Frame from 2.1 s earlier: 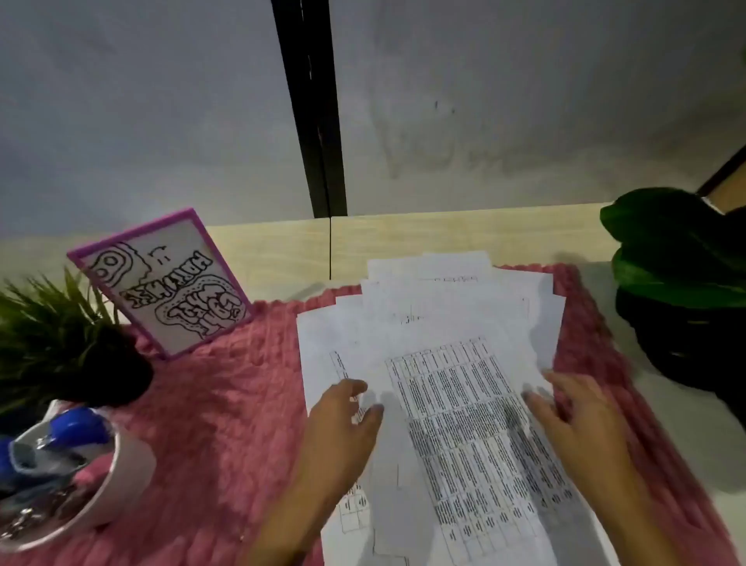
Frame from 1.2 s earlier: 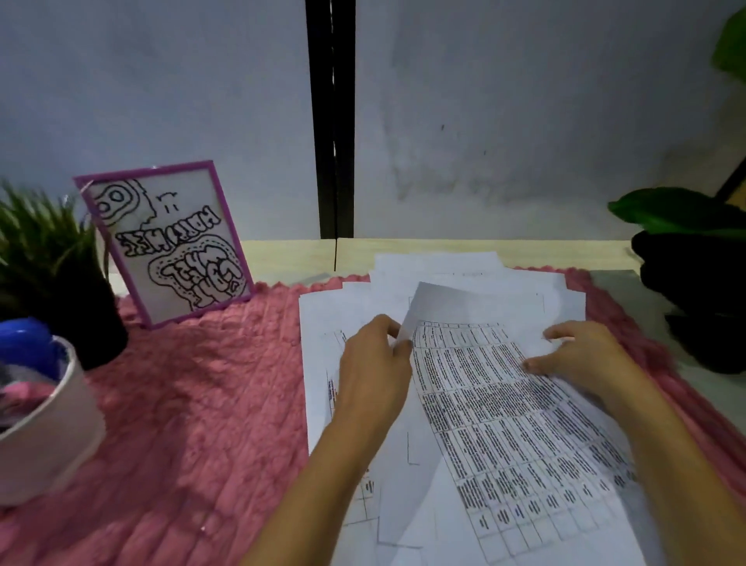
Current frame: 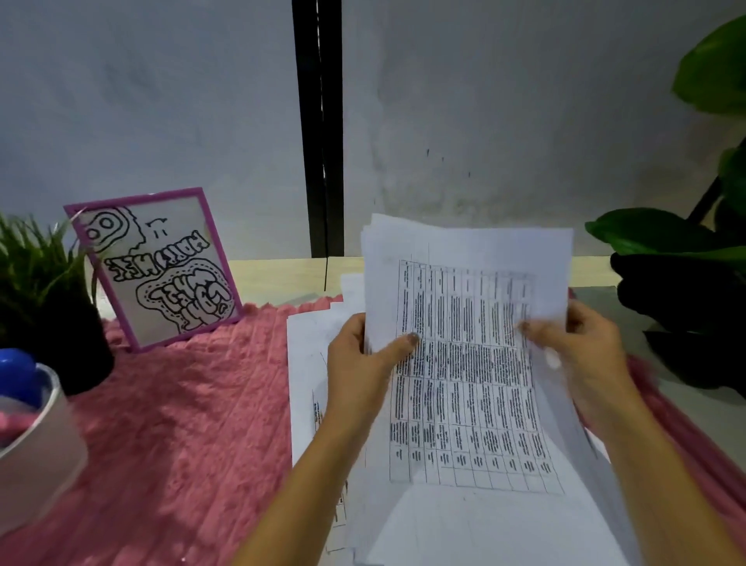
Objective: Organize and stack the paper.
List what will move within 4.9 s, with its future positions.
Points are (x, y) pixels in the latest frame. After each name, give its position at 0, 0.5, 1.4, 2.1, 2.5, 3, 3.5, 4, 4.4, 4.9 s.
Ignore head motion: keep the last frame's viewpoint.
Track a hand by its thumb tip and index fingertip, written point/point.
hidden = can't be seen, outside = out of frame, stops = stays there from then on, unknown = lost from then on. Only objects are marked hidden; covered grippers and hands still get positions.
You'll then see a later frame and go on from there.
stack of printed white paper sheets: (469, 379) (553, 392) (481, 411) (468, 380) (508, 259) (497, 267) (468, 299) (488, 302) (543, 320) (549, 322)
left hand: (411, 335)/(396, 314) (423, 380)/(367, 358) (363, 360)/(333, 327) (395, 303)/(376, 274) (388, 179)/(301, 90) (377, 137)/outside (386, 188)/(343, 165) (368, 257)/(358, 263) (373, 358)/(327, 329) (368, 392)/(344, 355)
right hand: (520, 325)/(529, 305) (596, 365)/(596, 332) (515, 368)/(515, 349) (530, 320)/(525, 298) (639, 230)/(680, 170) (639, 209)/(661, 135) (584, 259)/(575, 227) (603, 311)/(614, 294) (631, 294)/(635, 273) (557, 333)/(542, 334)

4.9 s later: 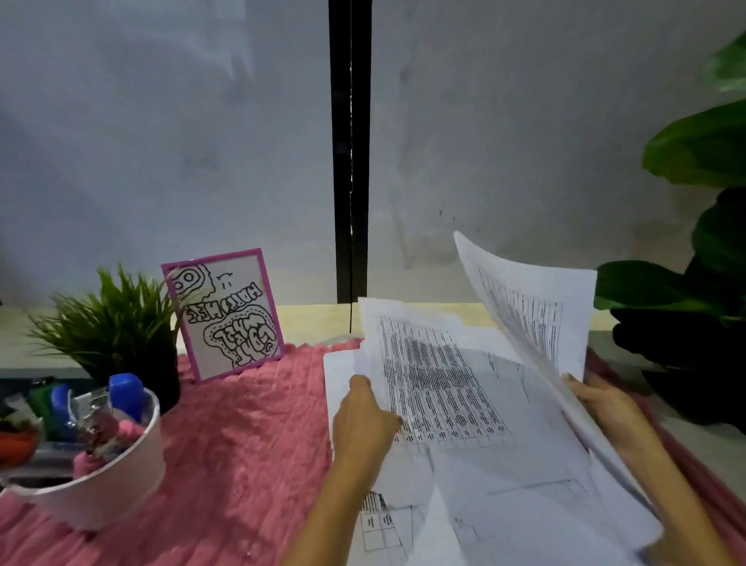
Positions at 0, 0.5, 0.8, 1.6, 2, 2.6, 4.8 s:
stack of printed white paper sheets: (554, 362) (476, 389) (483, 395) (484, 393) (484, 392) (497, 386) (480, 380)
left hand: (395, 422)/(373, 389) (373, 383)/(385, 381) (443, 401)/(430, 359) (399, 413)/(380, 392) (400, 388)/(412, 371) (451, 374)/(459, 377) (371, 344)/(389, 356)
right hand: (560, 371)/(548, 372) (536, 380)/(529, 371) (533, 377)/(528, 369) unknown

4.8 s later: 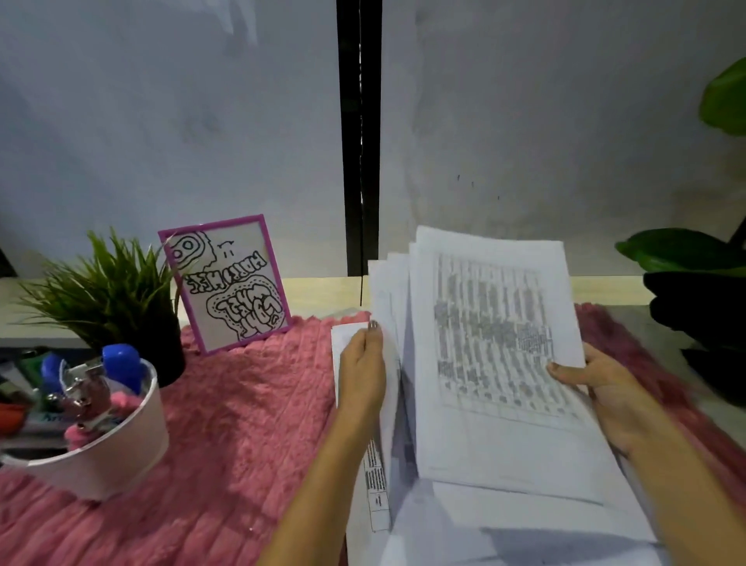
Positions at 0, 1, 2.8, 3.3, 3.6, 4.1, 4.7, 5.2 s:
stack of printed white paper sheets: (499, 356) hidden (477, 392) (483, 392) (486, 392) (492, 391) (502, 214) (496, 322)

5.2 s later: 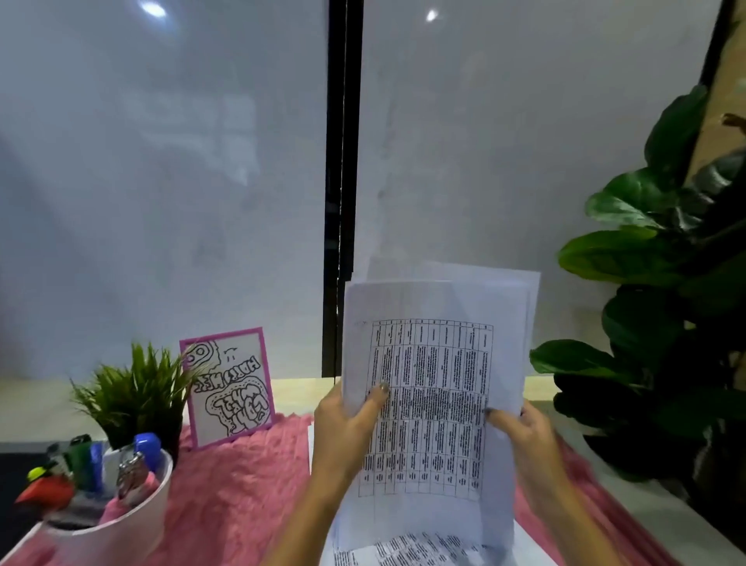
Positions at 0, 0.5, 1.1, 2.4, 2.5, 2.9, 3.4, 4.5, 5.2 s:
stack of printed white paper sheets: (431, 408) (425, 415) (418, 406) (484, 431) (487, 439) (446, 492) (411, 502) (426, 427) (436, 418)
left hand: (392, 381)/(378, 379) (379, 382)/(359, 374) (381, 394)/(352, 373) (395, 479)/(364, 503) (395, 487)/(358, 484) (379, 451)/(353, 461) (342, 469)/(331, 464) (378, 398)/(322, 344) (372, 371)/(354, 355)
right hand: (485, 413)/(476, 394) (480, 413)/(477, 387) (496, 333)/(538, 253) (526, 438)/(528, 419) (518, 462)/(518, 448) (497, 481)/(491, 465) (468, 483)/(482, 495) (493, 408)/(494, 381) (488, 393)/(493, 374)

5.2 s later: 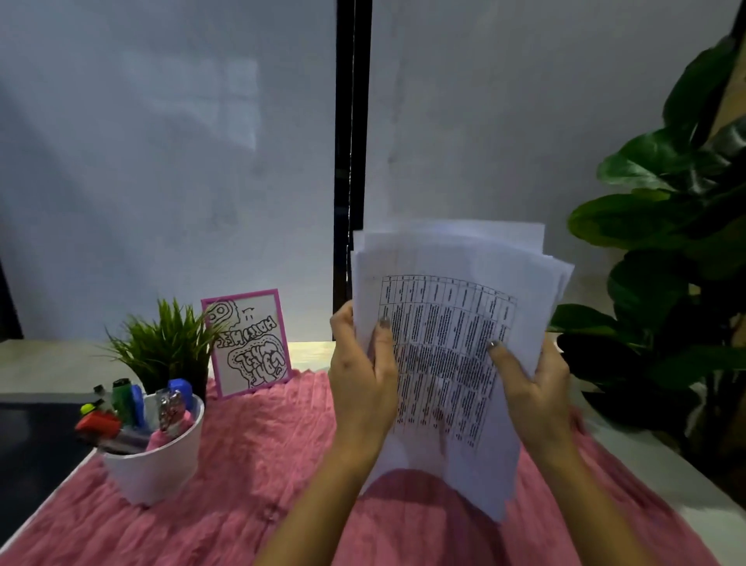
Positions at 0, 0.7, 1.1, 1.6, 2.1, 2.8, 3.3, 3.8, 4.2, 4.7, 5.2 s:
stack of printed white paper sheets: (445, 362) (440, 368) (440, 367) (434, 370) (438, 370) (434, 374) (444, 337) (433, 363) (429, 364) (459, 454) (470, 456)
left hand: (386, 320)/(370, 306) (386, 338)/(366, 327) (386, 359)/(363, 349) (384, 273)/(326, 239) (405, 255)/(400, 245) (405, 341)/(390, 340) (394, 313)/(391, 319) (393, 373)/(387, 387) (393, 412)/(395, 410) (406, 460)/(394, 433) (419, 465)/(418, 447)
right hand: (493, 342)/(499, 323) (498, 365)/(495, 343) (489, 391)/(487, 368) (496, 392)/(489, 355) (507, 324)/(559, 244) (511, 323)/(526, 276) (503, 362)/(493, 334) (488, 390)/(483, 369) (481, 415)/(471, 396) (523, 472)/(510, 445) (532, 474)/(514, 443)

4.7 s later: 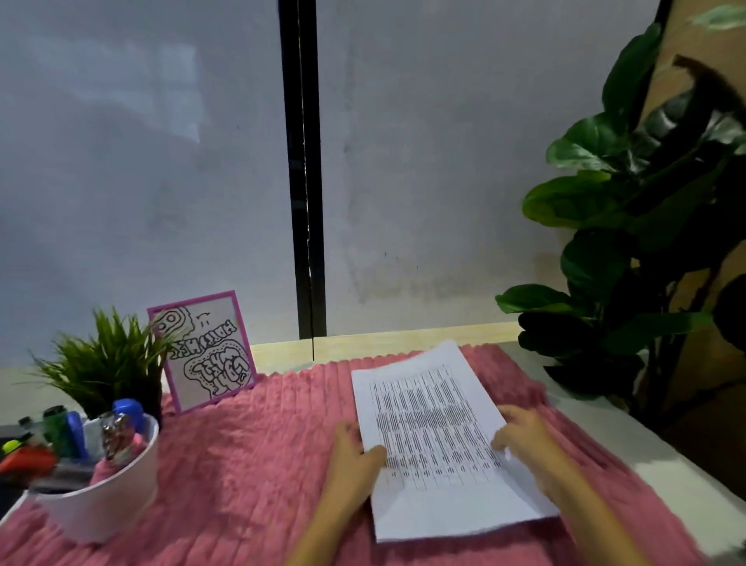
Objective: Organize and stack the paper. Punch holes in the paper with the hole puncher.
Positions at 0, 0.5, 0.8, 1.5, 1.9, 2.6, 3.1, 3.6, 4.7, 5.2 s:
stack of printed white paper sheets: (434, 441) (445, 442) (446, 439) (449, 435) (449, 435) (449, 435) (449, 435) (449, 435) (448, 448) (449, 448)
metal hole puncher with pink handles: (119, 446) (119, 446) (119, 446) (114, 399) (110, 367) (447, 350) (405, 363) (407, 363) (418, 359) (418, 358)
left hand: (382, 454)/(368, 428) (396, 458)/(393, 440) unknown

